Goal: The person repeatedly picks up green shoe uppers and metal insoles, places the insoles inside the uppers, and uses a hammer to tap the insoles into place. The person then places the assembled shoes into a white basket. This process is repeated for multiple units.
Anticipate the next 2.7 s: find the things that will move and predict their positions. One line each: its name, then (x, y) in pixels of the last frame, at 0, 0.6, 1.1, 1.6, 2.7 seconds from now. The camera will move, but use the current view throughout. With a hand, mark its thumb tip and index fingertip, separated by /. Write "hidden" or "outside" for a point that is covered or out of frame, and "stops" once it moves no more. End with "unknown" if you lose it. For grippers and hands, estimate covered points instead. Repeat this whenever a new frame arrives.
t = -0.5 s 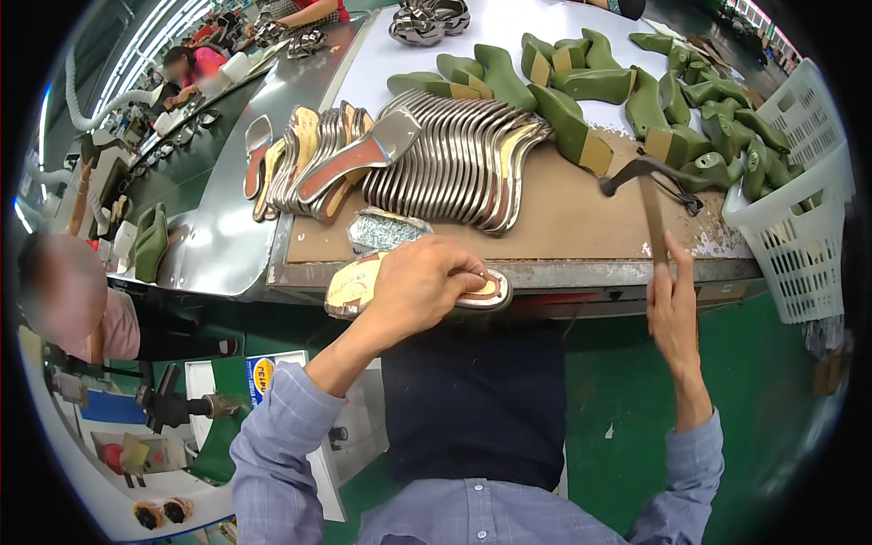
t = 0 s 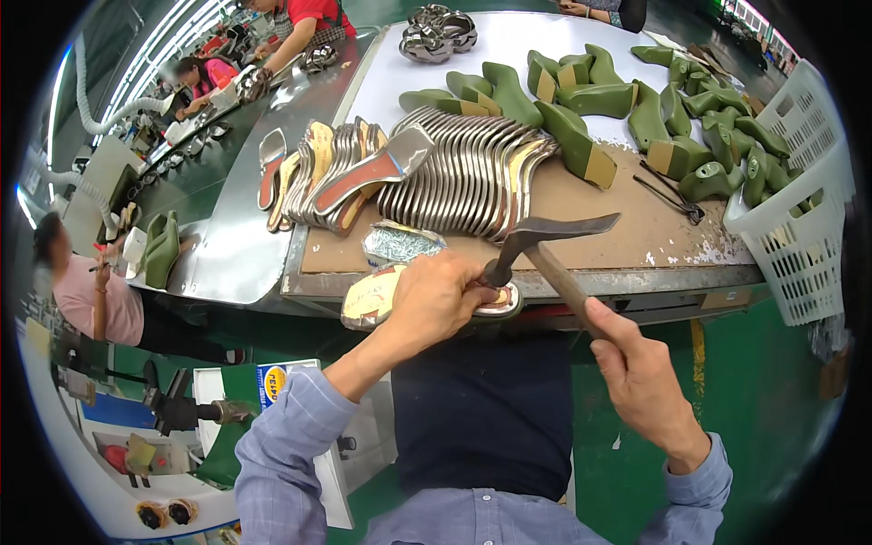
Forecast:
cobbler's hammer with wooden handle: (556, 270) (592, 280) (659, 240) (726, 229) hidden
green shoe last with attached insole: (431, 296) (432, 298) (429, 302) (435, 302) (215, 217)
left hand: (491, 294)/(481, 284) (474, 322)/(463, 276) (463, 329)/(454, 285) (466, 330)/(457, 287) (217, 230)/(191, 230)
right hand: (593, 353)/(589, 307) (615, 363)/(629, 313) (654, 364)/(679, 305) (646, 347)/(673, 299) (603, 158)/(612, 148)

